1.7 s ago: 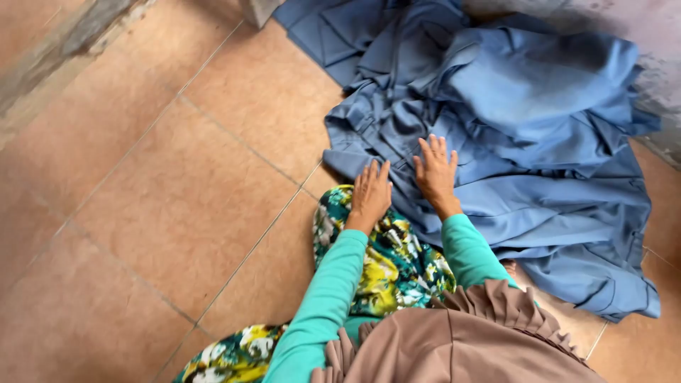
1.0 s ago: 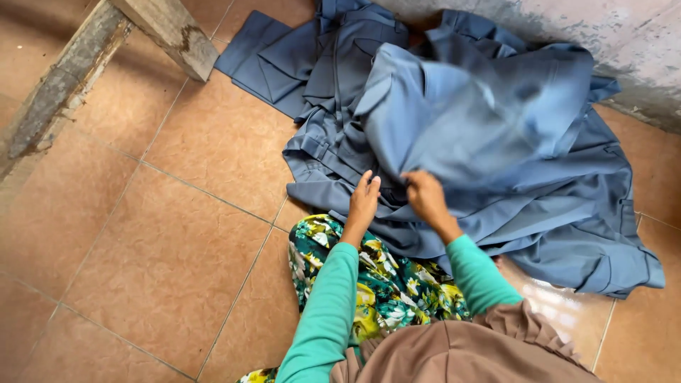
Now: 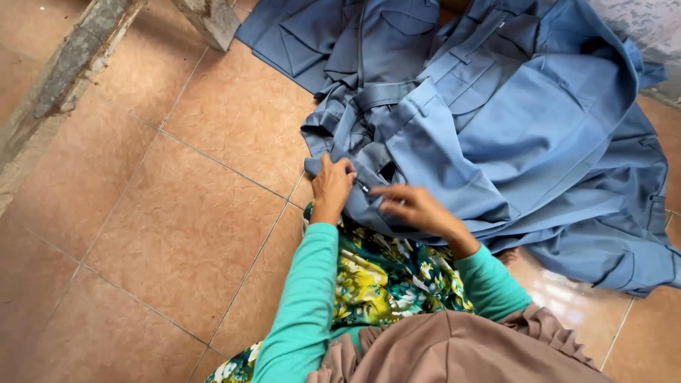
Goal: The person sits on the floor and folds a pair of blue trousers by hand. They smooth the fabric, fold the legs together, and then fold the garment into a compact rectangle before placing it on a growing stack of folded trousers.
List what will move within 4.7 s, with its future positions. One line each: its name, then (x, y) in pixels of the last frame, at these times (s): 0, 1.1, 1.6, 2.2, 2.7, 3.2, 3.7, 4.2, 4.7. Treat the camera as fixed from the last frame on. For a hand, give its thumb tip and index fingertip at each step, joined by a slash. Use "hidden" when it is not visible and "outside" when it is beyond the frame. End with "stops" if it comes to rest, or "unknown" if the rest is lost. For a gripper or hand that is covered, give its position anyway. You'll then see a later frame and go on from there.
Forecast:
blue trousers: (479, 170) (415, 183) (393, 196) (405, 185) (399, 161) (271, 182) (226, 251) (205, 274) (178, 305)
left hand: (356, 176)/(351, 174) (307, 202)/(299, 210) (272, 199)/(266, 206) (293, 181)/(255, 177) (260, 176)/(228, 171) (140, 265)/(111, 287) outside (190, 306)/(229, 290) outside
right hand: (380, 209)/(368, 190) (357, 153)/(357, 148) (315, 210)/(305, 209) (379, 208)/(388, 199) (387, 157)/(396, 152) (263, 173)/(266, 169) (263, 281)/(267, 280) (248, 291)/(251, 291) (280, 262)/(279, 262)

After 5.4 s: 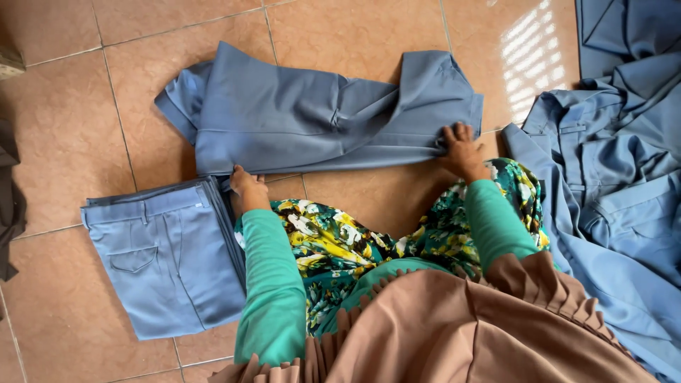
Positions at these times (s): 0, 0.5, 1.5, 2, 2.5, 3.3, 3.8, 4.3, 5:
blue trousers: (325, 117) (325, 121) (334, 126) (333, 126) (332, 128) (334, 127) (425, 101) (362, 105) (355, 109)
left hand: (235, 165)/(234, 173) (287, 162)/(282, 172) (258, 151)/(255, 147) (284, 164)/(270, 172) (299, 171)/(282, 177) (346, 167)/(334, 148) (449, 169)/(441, 156) (353, 119)/(365, 121) (350, 149)/(346, 131)
right hand: (434, 161)/(442, 127) (392, 102)/(406, 78) (451, 159)/(459, 156) (471, 157)/(480, 142) (476, 157)/(490, 136) (460, 138)/(468, 128) (649, 64)/(646, 39) (397, 81)/(403, 60) (482, 112)/(482, 103)

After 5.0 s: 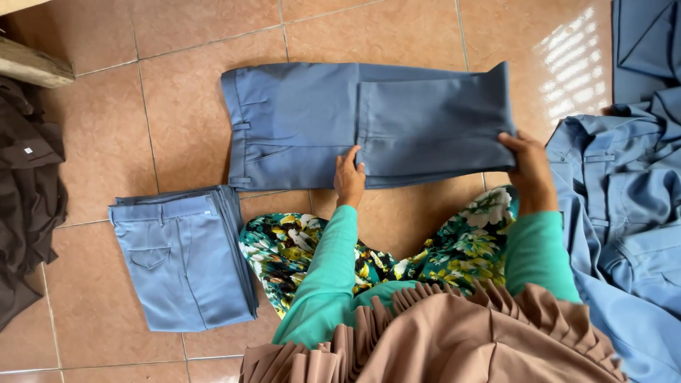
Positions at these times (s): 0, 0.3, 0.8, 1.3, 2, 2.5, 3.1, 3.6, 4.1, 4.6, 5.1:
blue trousers: (367, 126) (416, 141) (394, 147) (388, 152) (338, 182) (382, 151) (375, 159) (340, 189) (142, 260) (175, 260) (173, 267)
left hand: (361, 164)/(358, 147) (417, 191)/(418, 169) (339, 170)/(332, 175) (347, 198)/(317, 185) (317, 209)/(311, 219) (404, 194)/(396, 223) (378, 201)/(367, 202) (295, 226)/(292, 213) (168, 333)/(148, 328) (200, 320)/(187, 323) (184, 288)/(155, 292)
right hand: (498, 136)/(500, 126) (537, 128)/(533, 112) (382, 185)/(382, 167) (405, 229)/(410, 190) (410, 223)/(393, 195) (406, 215)/(420, 203) (424, 179)/(417, 179) (405, 129)/(419, 135) (191, 189)/(197, 164) (220, 214)/(225, 187) (208, 211)/(189, 193)

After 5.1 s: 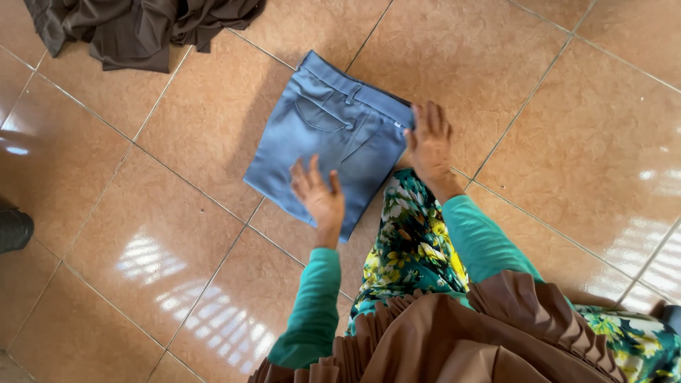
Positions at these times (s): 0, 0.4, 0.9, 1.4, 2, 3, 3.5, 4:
left hand: (333, 172)/(314, 156) (384, 158)/(372, 134) (469, 162)/(466, 139) (526, 203)/(529, 181) (652, 309)/(680, 292) outside outside outside/(679, 341)
right hand: (406, 129)/(415, 103) (393, 150)/(397, 120) (470, 169)/(490, 142) (530, 205)/(557, 186) (656, 308)/outside outside outside outside

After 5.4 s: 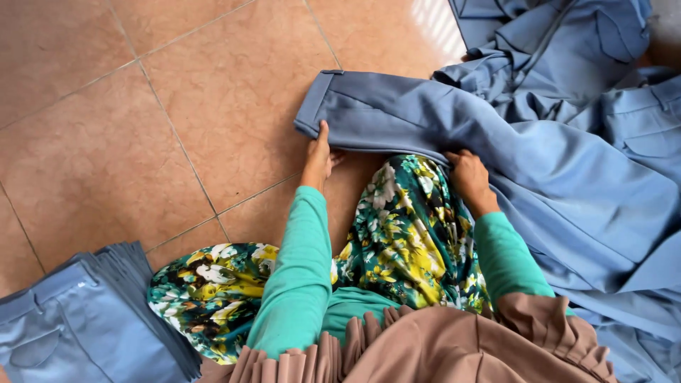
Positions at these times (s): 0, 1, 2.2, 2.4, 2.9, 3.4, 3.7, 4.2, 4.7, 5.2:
blue trousers: (500, 154) (314, 143) (194, 175) (186, 176) (155, 170) (135, 178) (150, 182) (159, 174) (157, 178) (162, 179)
left hand: (324, 115)/(324, 134) (160, 206)/(169, 217) (202, 204)/(217, 210) (245, 172)/(265, 182) (126, 212)/(148, 204) (173, 215)/(190, 217) (198, 210)/(213, 211) (210, 210)/(223, 214) (207, 203)/(215, 209) (221, 206)/(225, 214)
right hand: (454, 166)/(443, 155) (315, 193)/(306, 191) (318, 185)/(307, 181) (309, 184)/(298, 181) (326, 178)/(315, 172) (281, 166)/(292, 156) (319, 130)/(323, 122) (326, 122)/(334, 106) (323, 119)/(331, 113) (347, 152)/(355, 133)

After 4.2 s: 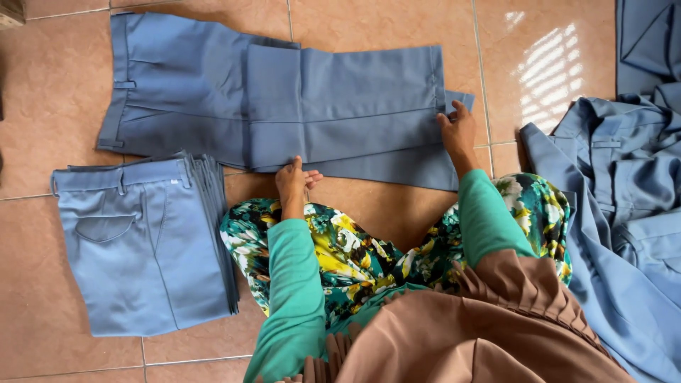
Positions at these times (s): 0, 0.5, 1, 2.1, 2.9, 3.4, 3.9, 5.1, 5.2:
blue trousers: (287, 104) (288, 107) (291, 110) (376, 113) (336, 106) (330, 107) (413, 115) (394, 124) (391, 124)
left hand: (300, 158)/(307, 167) (296, 151)/(299, 160) (310, 159)/(308, 168) (410, 161)/(406, 139) (312, 123)/(323, 124) (328, 145)/(326, 132) (420, 171)/(416, 151) (335, 168)/(307, 160) (338, 170)/(312, 166)
right hand: (441, 115)/(454, 103) (449, 111)/(458, 107) (456, 152)/(472, 136) (582, 111)/(577, 87) (397, 108)/(400, 93) (450, 141)/(468, 127) (540, 110)/(539, 103) (411, 179)/(429, 146) (403, 195)/(422, 150)

